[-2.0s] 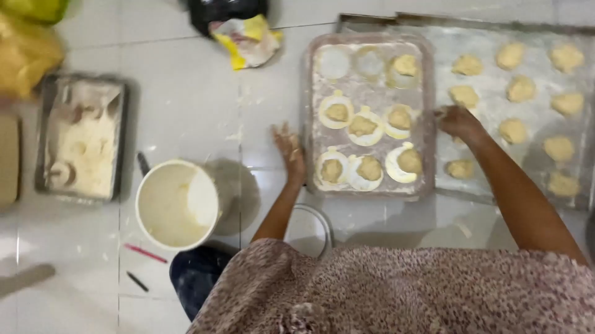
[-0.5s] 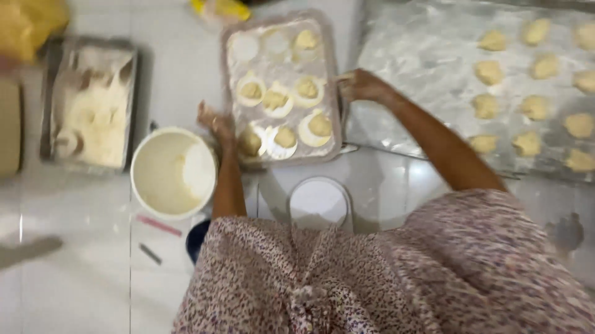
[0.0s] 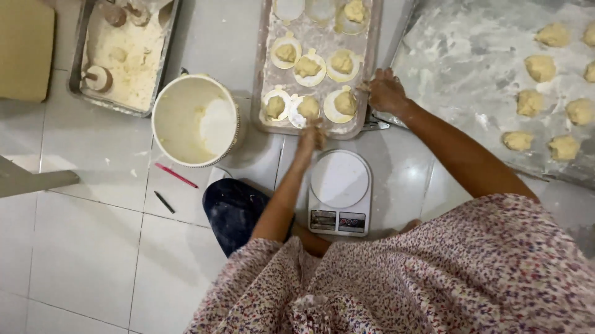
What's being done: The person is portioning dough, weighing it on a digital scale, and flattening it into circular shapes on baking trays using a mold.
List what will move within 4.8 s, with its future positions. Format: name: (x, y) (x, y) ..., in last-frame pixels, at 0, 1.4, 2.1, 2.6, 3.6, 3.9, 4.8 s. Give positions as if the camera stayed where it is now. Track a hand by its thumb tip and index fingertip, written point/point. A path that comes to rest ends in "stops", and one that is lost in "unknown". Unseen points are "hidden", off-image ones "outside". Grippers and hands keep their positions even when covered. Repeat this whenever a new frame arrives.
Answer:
dough ball on round liner: (343, 105) (340, 116) (467, 101) (443, 102) (403, 118) stops
left hand: (312, 115)/(321, 123) (304, 133)/(325, 132) (323, 131)/(344, 128) (315, 133)/(331, 129) (276, 141)/(291, 135) (279, 132)/(290, 128) (297, 126)/(301, 125)
right hand: (373, 99)/(374, 84) (343, 98)/(338, 95) (482, 80)/(479, 82) (465, 90)/(460, 91) (424, 100)/(421, 97) (377, 106)/(374, 93) (348, 117)/(339, 112)

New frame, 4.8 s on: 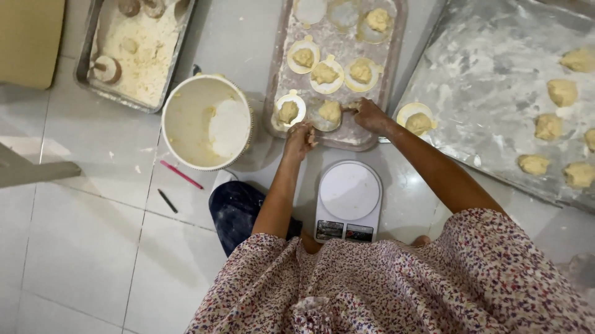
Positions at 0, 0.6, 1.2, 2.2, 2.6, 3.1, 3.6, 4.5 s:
dough ball on round liner: (327, 113) (359, 119) (437, 100) (436, 79) (450, 84) stops
dough ball on round liner: (325, 75) (325, 75) (325, 75) (325, 75) (325, 75) (325, 75) (327, 91) (329, 90)
left hand: (307, 125)/(311, 125) (329, 124)/(328, 118) (394, 85)/(398, 82) (321, 96)/(327, 99) (309, 94)/(315, 95) (308, 102)/(318, 102) (292, 106)/(306, 108) (282, 119)/(297, 115)
right hand: (359, 120)/(350, 114) (370, 91)/(364, 85) (441, 80)/(434, 74) (459, 86)/(455, 74) (449, 87)/(463, 68) (346, 84)/(342, 74) (329, 78)/(332, 74) (333, 78)/(333, 78)

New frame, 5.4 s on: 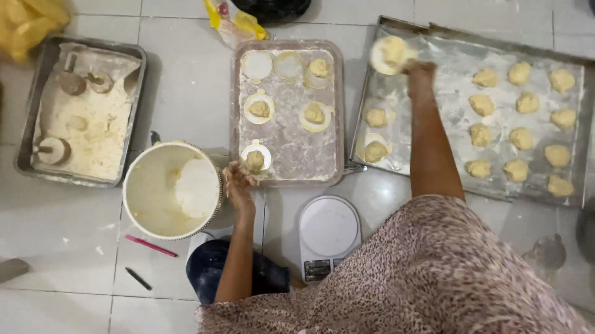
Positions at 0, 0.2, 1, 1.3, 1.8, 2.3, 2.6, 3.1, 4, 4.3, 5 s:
dough ball on round liner: (390, 54) (416, 66) (400, 73) stops
dough ball on round liner: (256, 160) (256, 160) (256, 160) (256, 160) (256, 160) (265, 163) (272, 151) (399, 31) (410, 41) stops
left hand: (226, 170)/(237, 162) (235, 164)/(244, 156) (249, 163)/(243, 153) (257, 166)/(258, 151) (267, 168)/(261, 154) (244, 157)/(249, 142) (238, 160)/(250, 140) (236, 161)/(250, 142) (241, 162)/(251, 147) (240, 167)/(253, 152) (289, 144)/(299, 142)
right hand: (409, 57)/(419, 61) (433, 67)/(439, 72) (421, 86)/(430, 87) (341, 119)/(341, 106) (281, 146)/(281, 138) (276, 143)/(274, 142) (284, 131)/(286, 132) (425, 35)/(436, 32) (435, 50)/(451, 39) (361, 127)/(360, 106) (335, 127)/(337, 114)

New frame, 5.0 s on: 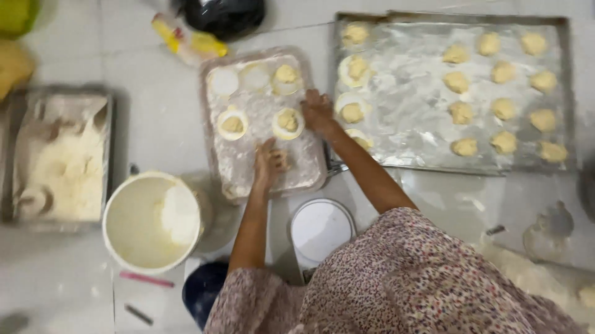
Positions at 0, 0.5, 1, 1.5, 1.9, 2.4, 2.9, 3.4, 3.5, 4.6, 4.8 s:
dough ball on round liner: (288, 122) (290, 120) (289, 119) (305, 111) (343, 94) (390, 114) (385, 121) (383, 121) (389, 132) stops
dough ball on round liner: (232, 124) (232, 124) (232, 124) (232, 124) (232, 124) (232, 124) (232, 124) (232, 124) (232, 124) (232, 124) (223, 138)
left hand: (262, 142)/(274, 138) (266, 129)/(273, 131) (274, 130)/(272, 127) (282, 117)/(281, 112) (316, 109)/(319, 98) (273, 153)/(264, 137) (250, 171)/(239, 154) (248, 170)/(236, 152) (248, 169)/(236, 154) (257, 177)/(248, 166) (237, 169)/(240, 163)
right hand: (306, 118)/(306, 105) (311, 126)/(309, 108) (309, 123)/(304, 99) (316, 96)/(313, 96) (356, 90)/(352, 84) (398, 108)/(397, 103) (396, 114)/(397, 113) (399, 113)/(403, 111) (399, 113)/(406, 108) (252, 110)/(247, 102) (254, 123)/(250, 114)

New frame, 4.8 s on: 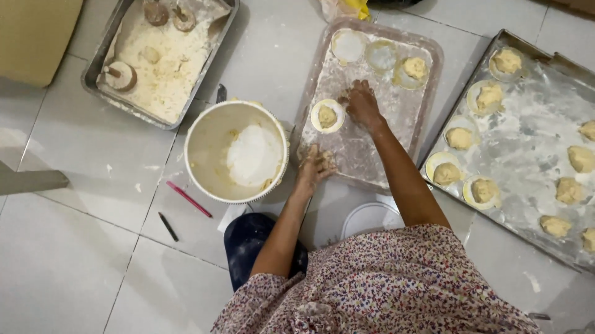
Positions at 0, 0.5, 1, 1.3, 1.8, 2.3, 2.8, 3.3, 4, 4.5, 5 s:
dough ball on round liner: (327, 116) (323, 121) (329, 117) (368, 97) (510, 138) (508, 144) (513, 165) stops
dough ball on round liner: (414, 71) (414, 71) (414, 71) (414, 71) (414, 71) (414, 71) (414, 71) (414, 71) (416, 72) (419, 68) outside
left hand: (317, 148)/(318, 143) (305, 140)/(315, 137) (301, 135)/(318, 133) (297, 131)/(317, 130) (300, 132)/(319, 132) (303, 128)/(324, 130) (306, 136)/(324, 137) (378, 121)/(373, 107) (377, 112)/(378, 99) (378, 107)/(378, 94) (334, 139)/(346, 115)
right hand: (348, 110)/(348, 99) (336, 116)/(337, 107) (343, 102)/(340, 102) (387, 92)/(382, 88) (523, 141)/(522, 132) (521, 145)/(517, 140) (455, 85)/(469, 64) (428, 74)/(435, 67) (422, 68)/(422, 62) (433, 62)/(428, 64) (592, 81)/(577, 73)

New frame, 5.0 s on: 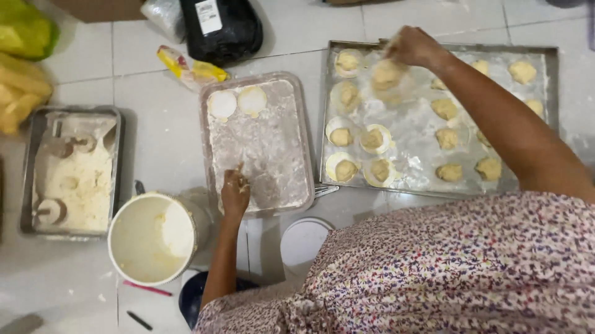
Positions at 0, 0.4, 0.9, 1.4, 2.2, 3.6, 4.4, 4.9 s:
dough ball on round liner: (389, 78) (390, 100) (405, 110) stops
empty round liner: (252, 100) (252, 100) (252, 100) (250, 116) (253, 123) (413, 166) (416, 176) (417, 176)
left hand: (244, 186)/(243, 164) (245, 170)/(240, 157) (257, 121)/(241, 99) (250, 128)/(230, 101) (253, 132)/(237, 106) (401, 178)/(396, 159) (402, 179)/(395, 179) (402, 179)/(399, 181)
right hand: (398, 60)/(387, 59) (383, 84)/(380, 85) (399, 96)/(395, 82) (516, 153)/(530, 122) (487, 184)/(482, 168) (448, 186)/(454, 167) (434, 194)/(455, 173) (432, 193)/(444, 169)

